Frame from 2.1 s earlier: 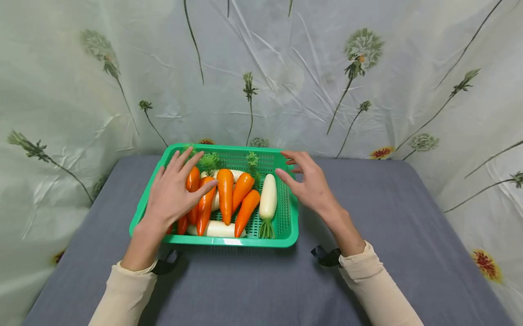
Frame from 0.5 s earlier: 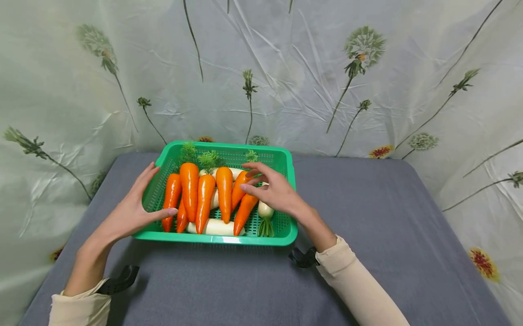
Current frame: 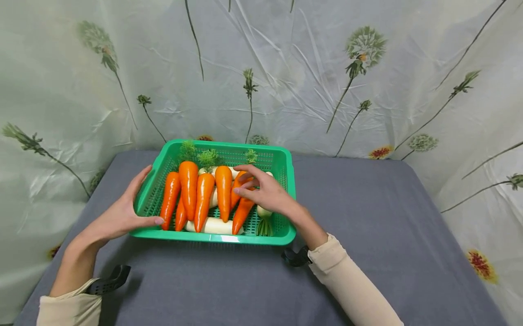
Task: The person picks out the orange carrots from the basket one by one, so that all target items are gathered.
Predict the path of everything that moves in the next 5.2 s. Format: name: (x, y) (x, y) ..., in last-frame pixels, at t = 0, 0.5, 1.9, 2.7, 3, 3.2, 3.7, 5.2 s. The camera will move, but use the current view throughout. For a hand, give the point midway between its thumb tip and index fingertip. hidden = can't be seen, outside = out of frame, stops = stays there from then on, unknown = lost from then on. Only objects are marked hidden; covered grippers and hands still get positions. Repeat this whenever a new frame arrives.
orange carrot: (224, 191) (224, 191) (224, 191) (225, 190) (227, 189) (226, 188) (229, 179) (266, 157)
right hand: (231, 181) (226, 184) (215, 203) (215, 207) (219, 204) (220, 204) (225, 199) (262, 173)

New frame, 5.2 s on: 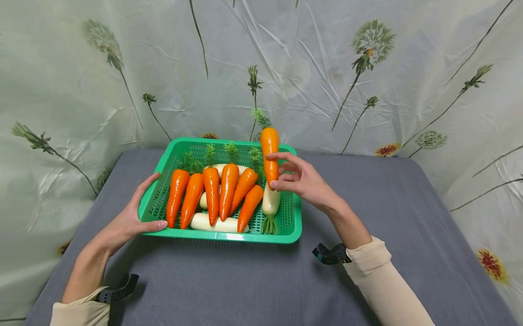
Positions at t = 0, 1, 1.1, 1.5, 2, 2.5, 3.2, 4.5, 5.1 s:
orange carrot: (270, 156) (295, 156) (297, 158) (303, 161) (307, 169) (311, 175) (315, 188) stops
right hand: (267, 172) (291, 171) (293, 171) (300, 175) (305, 182) (309, 188) (313, 198) (313, 203) (318, 195)

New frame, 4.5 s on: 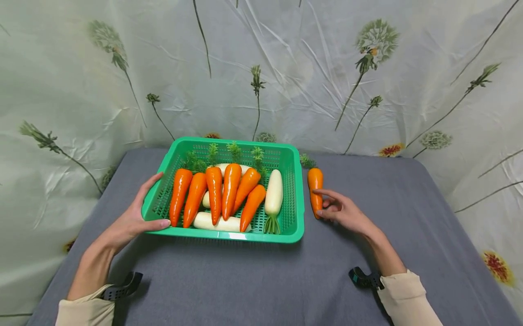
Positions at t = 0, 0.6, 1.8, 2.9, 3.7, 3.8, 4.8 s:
right hand: (315, 203) (320, 195) (305, 182) (277, 187) (258, 191) (255, 192) (246, 198)

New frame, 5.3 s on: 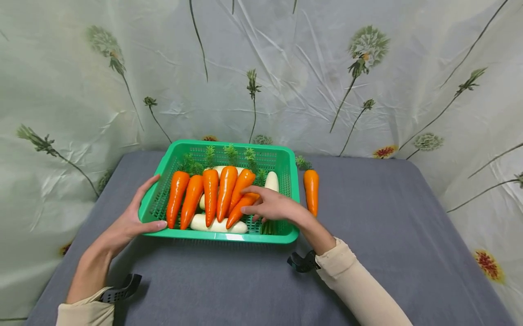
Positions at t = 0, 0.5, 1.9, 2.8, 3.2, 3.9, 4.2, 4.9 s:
orange carrot: (242, 187) (240, 187) (252, 185) (268, 171) (277, 168) (293, 167) (298, 170) (310, 176)
orange carrot: (242, 207) (244, 206) (255, 200) stops
right hand: (236, 203) (235, 209) (242, 188) (260, 179) (269, 176) (286, 175) (292, 177) (304, 182)

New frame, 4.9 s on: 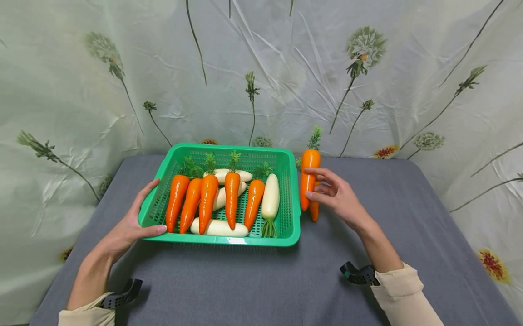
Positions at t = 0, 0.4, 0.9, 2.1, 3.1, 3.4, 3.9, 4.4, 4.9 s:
orange carrot: (309, 177) (317, 182) (329, 186) (333, 197) (330, 197) stops
right hand: (304, 183) (313, 187) (325, 192) (330, 202) (326, 199) (324, 198) (324, 196) (326, 193) (327, 191)

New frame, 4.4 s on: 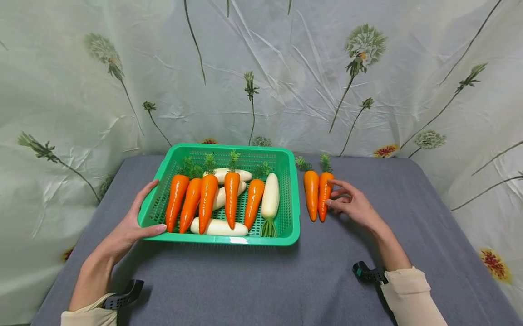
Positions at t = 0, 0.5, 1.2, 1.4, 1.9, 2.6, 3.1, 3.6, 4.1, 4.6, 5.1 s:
right hand: (326, 193) (327, 191) (320, 184) (315, 182) (303, 180) (295, 178) (283, 176) (266, 180) (254, 183) (247, 182) (240, 182)

